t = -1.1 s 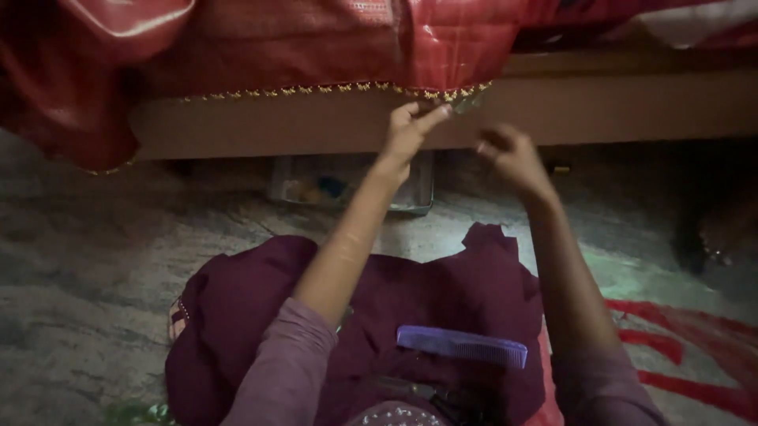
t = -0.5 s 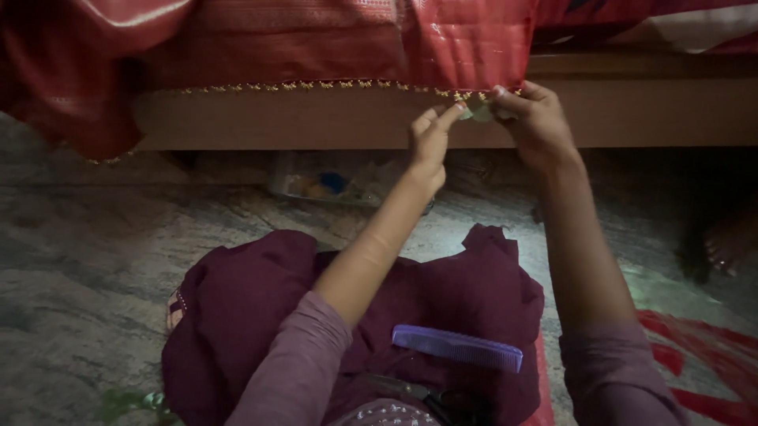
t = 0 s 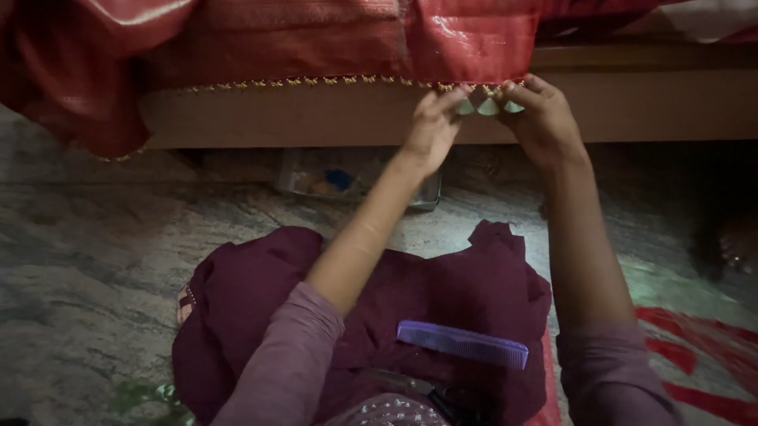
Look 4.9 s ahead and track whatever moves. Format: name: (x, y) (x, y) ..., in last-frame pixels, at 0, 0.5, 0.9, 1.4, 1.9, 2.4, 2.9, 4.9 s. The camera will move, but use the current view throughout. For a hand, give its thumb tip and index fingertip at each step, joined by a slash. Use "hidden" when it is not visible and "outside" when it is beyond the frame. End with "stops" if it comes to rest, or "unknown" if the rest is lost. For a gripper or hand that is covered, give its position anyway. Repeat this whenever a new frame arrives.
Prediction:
red saree with gold trim and green tassels: (332, 43) (326, 41) (339, 39) (351, 39) (246, 73) (143, 113) stops
red thread bundle: (705, 335) (705, 335) (705, 335) (705, 335) (705, 335) (705, 335) (667, 289) hidden
left hand: (456, 96)/(457, 86) (464, 80)/(478, 85) (496, 105)/(496, 103) (452, 89)/(481, 85) (488, 107)/(484, 102) (391, 191)/(392, 184) (381, 225)/(382, 221) (537, 261)/(537, 222)
right hand: (509, 83)/(504, 78) (526, 82)/(521, 78) (527, 95)/(533, 79) (536, 158)/(536, 149) (588, 314)/(587, 316) (605, 347)/(609, 345) (575, 302)/(589, 301) unknown

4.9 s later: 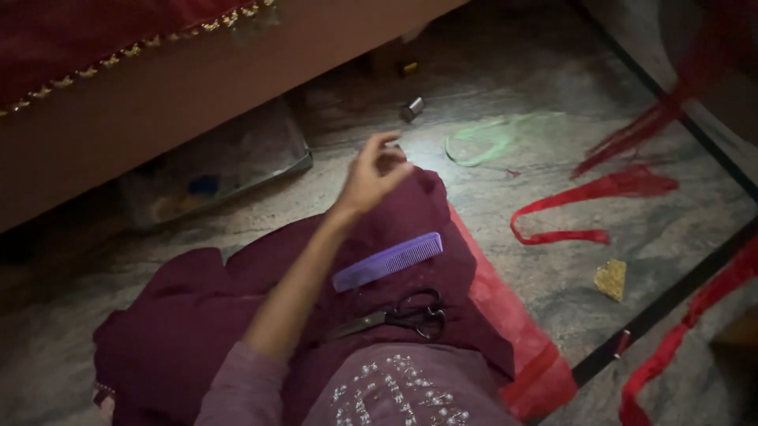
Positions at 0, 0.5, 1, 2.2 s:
red thread bundle: hidden (618, 121) (529, 96) (369, 194)
left hand: (412, 169)/(398, 134) (571, 150)/(573, 129) (406, 101)/(418, 109) (275, 217)/(273, 214)

